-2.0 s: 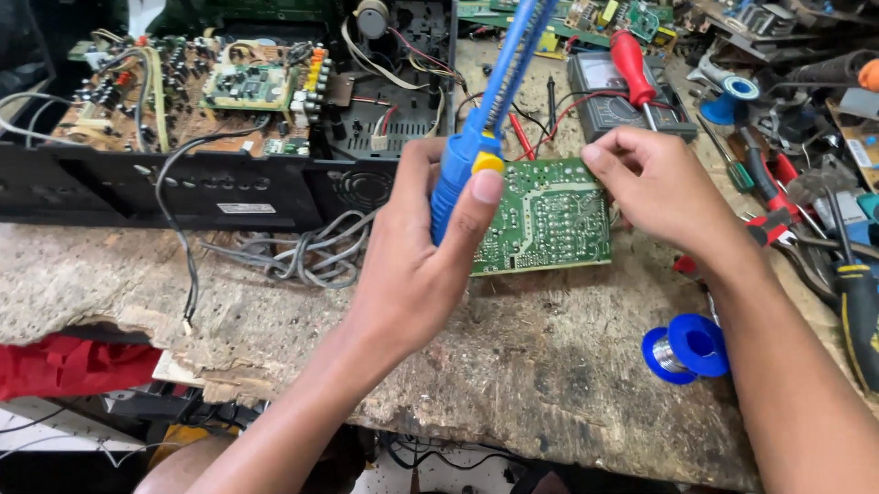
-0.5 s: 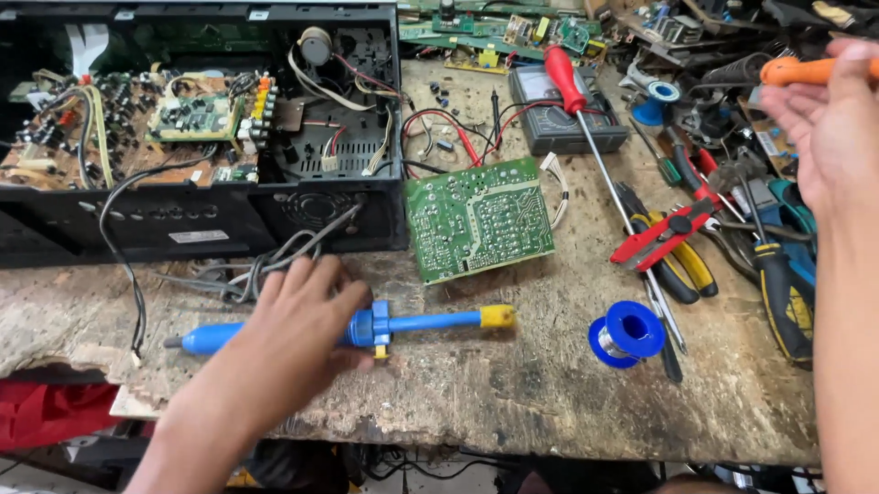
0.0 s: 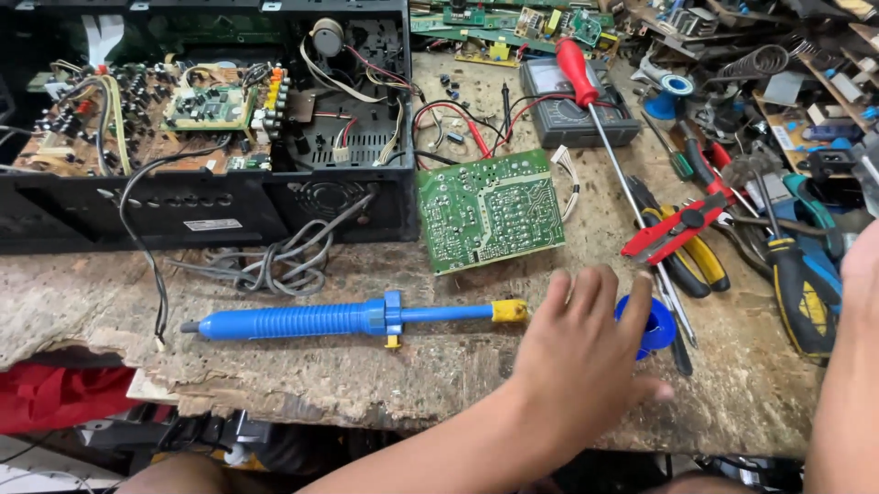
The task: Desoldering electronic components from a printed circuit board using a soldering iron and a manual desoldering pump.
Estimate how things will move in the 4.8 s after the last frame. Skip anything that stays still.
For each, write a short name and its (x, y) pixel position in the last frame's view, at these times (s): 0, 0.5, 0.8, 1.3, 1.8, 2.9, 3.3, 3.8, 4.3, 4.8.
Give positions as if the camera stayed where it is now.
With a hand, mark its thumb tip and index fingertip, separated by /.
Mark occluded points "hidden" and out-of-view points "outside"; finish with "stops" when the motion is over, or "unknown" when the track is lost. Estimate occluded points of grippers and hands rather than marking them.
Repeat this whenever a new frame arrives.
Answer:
orange soldering iron: (841, 83) outside (661, 223) (608, 214) (672, 260) (645, 285) stops
blue solder wire spool: (651, 325) (581, 301) (482, 308) (440, 311) (453, 281) (463, 277) (465, 274) (467, 274) stops
left hand: (671, 397)/(637, 274) (606, 334)/(590, 283) (542, 343)/(502, 285) (483, 331)/(467, 296) (464, 279)/(467, 267) (471, 279)/(464, 268) (473, 279)/(464, 267) (474, 282)/(465, 267) (475, 284)/(468, 265) (468, 275)/(465, 268)

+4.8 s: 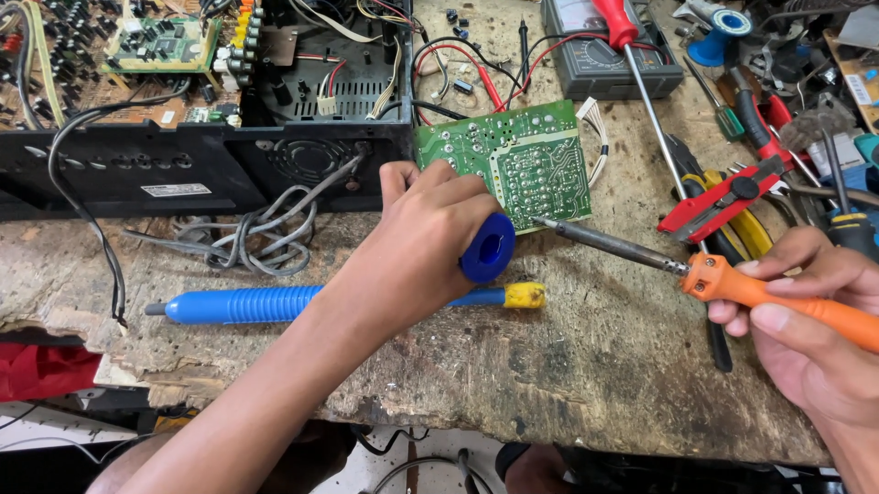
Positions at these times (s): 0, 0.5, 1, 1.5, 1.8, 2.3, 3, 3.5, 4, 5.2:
orange soldering iron: (709, 277) (709, 279) (711, 279) (713, 280) (715, 277) (706, 278) (679, 281) (685, 277) (774, 234) (729, 268)
blue solder wire spool: (488, 248) (489, 248) (492, 247) (493, 246) (491, 248) (496, 247) (601, 401) (567, 386) (483, 261) (512, 229)
left hand: (482, 253)/(479, 245) (489, 254)/(476, 249) (489, 254)/(476, 249) (492, 251)/(476, 249) (491, 250)/(476, 250) (491, 248)/(477, 247) (620, 380)/(603, 372) (594, 420)/(595, 366) (513, 301)/(495, 280) (505, 261)/(497, 234)
right hand: (768, 316)/(776, 288) (770, 314)/(777, 290) (771, 317)/(780, 290) (777, 314)/(787, 293) (779, 313)/(789, 290) (770, 316)/(778, 292) (644, 381)/(647, 348) (650, 360)/(647, 347) (818, 291)/(799, 263) (798, 295)/(806, 283)

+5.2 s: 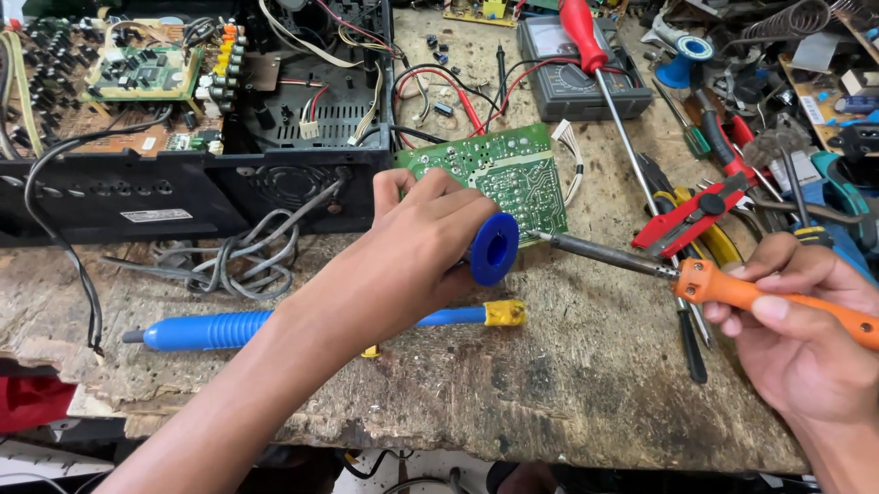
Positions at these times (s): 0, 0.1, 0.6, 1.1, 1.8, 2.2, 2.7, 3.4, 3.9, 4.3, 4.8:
blue solder wire spool: (492, 248) (489, 248) (490, 251) (492, 250) (495, 252) (496, 253) (498, 253) (475, 251) (471, 255) (478, 257) (480, 258)
left hand: (486, 279)/(477, 253) (482, 276)/(476, 252) (484, 278)/(478, 255) (486, 275)/(476, 255) (487, 279)/(478, 257) (488, 282)/(477, 258) (485, 290)/(479, 256) (482, 281)/(461, 257) (471, 283)/(456, 260) (481, 286)/(460, 262) (487, 288)/(467, 262)

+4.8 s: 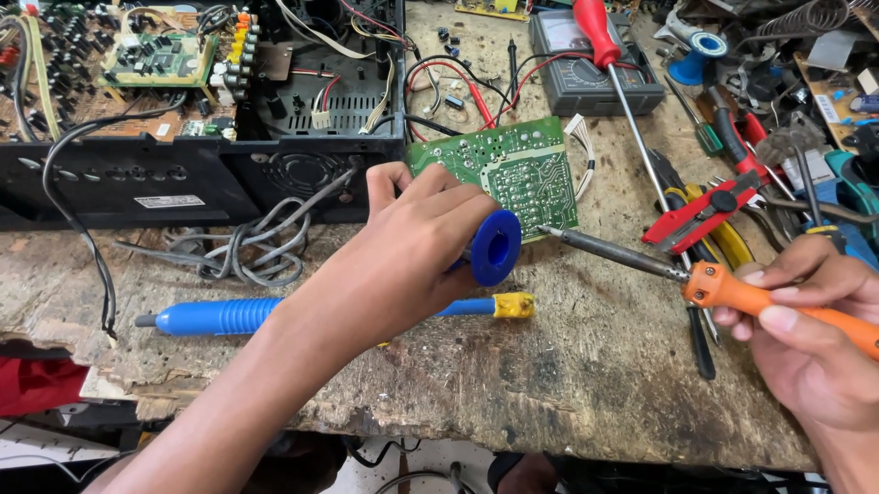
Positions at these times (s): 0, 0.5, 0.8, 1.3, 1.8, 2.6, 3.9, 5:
right hand: (776, 317)/(787, 303) (775, 314)/(791, 302) (777, 310)/(787, 302) (781, 308)/(793, 300) (781, 312)/(792, 302) (760, 317)/(769, 305) (761, 318)/(769, 308) (769, 312)/(786, 298)

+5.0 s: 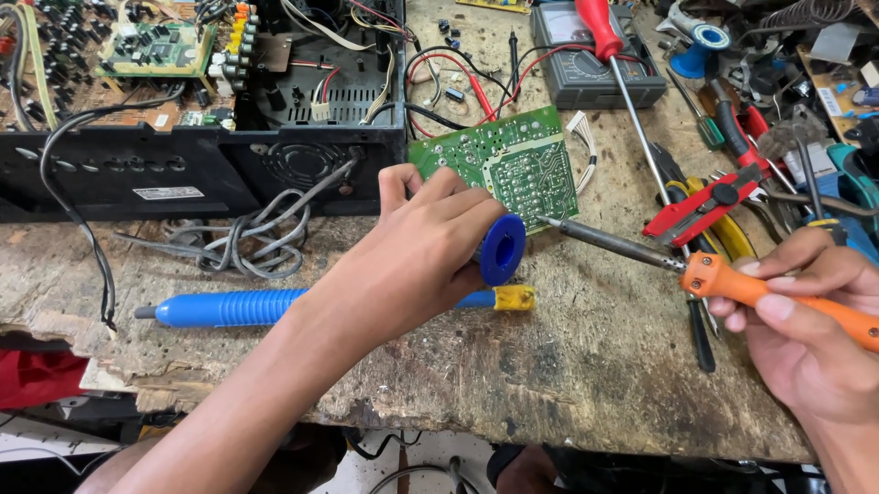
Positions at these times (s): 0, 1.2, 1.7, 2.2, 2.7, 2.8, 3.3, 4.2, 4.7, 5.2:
blue desoldering pump: (277, 306) (277, 306) (277, 306) (277, 306) (277, 306) (277, 306) (346, 307) (483, 442) (570, 449) (157, 95)
orange soldering iron: (707, 276) (711, 276) (711, 276) (711, 277) (728, 268) (737, 266) (842, 234) (798, 237) (808, 210) (629, 269)
blue solder wire spool: (501, 248) (521, 230) (522, 229) (522, 246) (616, 397) (600, 369) (584, 366) (584, 366) (584, 366) (577, 361)
left hand: (493, 271)/(485, 247) (510, 270)/(502, 233) (514, 260)/(505, 231) (522, 266)/(512, 243) (564, 383)/(612, 360) (587, 407)/(598, 341) (335, 347)/(315, 291) (429, 381)/(430, 379) (556, 434)/(514, 388) unknown
right hand: (771, 305)/(788, 291) (777, 304)/(794, 294) (777, 305)/(794, 292) (777, 308)/(790, 294) (795, 300)/(808, 288) (805, 298)/(817, 282) outside outside/(875, 378) outside/(864, 347) (546, 396)/(600, 357)

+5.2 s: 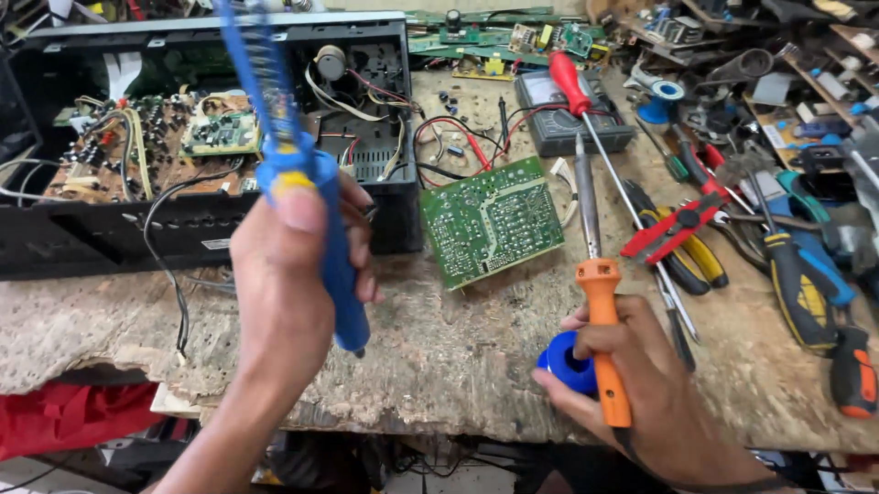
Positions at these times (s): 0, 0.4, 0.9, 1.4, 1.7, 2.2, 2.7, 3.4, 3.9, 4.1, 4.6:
blue desoldering pump: (299, 178) (226, 220) (244, 266) (271, 252) (289, 238) (323, 212) (349, 233) (420, 217) (371, 202) (337, 204) (307, 156)
orange soldering iron: (597, 279) (706, 221) outside (615, 356) (594, 361) (596, 362) (587, 366) (647, 368) (683, 358) (698, 345) (644, 352)
blue solder wire spool: (570, 362) (632, 291) stops
green circuit board: (492, 222) (492, 222) (492, 222) (492, 222) (492, 222) (492, 222) (492, 222) (491, 223) (450, 245) (441, 242) (441, 242)
left hand: (295, 199)/(358, 220) (151, 246)/(298, 251) (192, 293)/(312, 286) (224, 294)/(333, 283) (252, 275)/(348, 272) (294, 245)/(366, 252) (335, 267)/(387, 267) (448, 261)/(420, 256) (393, 259)/(387, 249) (386, 250)/(362, 243) (309, 163)/(367, 179)
right hand: (544, 387)/(581, 348) (644, 303)/(672, 280) outside (644, 419)/(651, 388) (623, 405)/(619, 388) (624, 410)/(619, 391) (617, 412)/(616, 393) (680, 422)/(693, 403) (722, 412)/(736, 394) (746, 401)/(756, 380) (693, 384)/(689, 371)

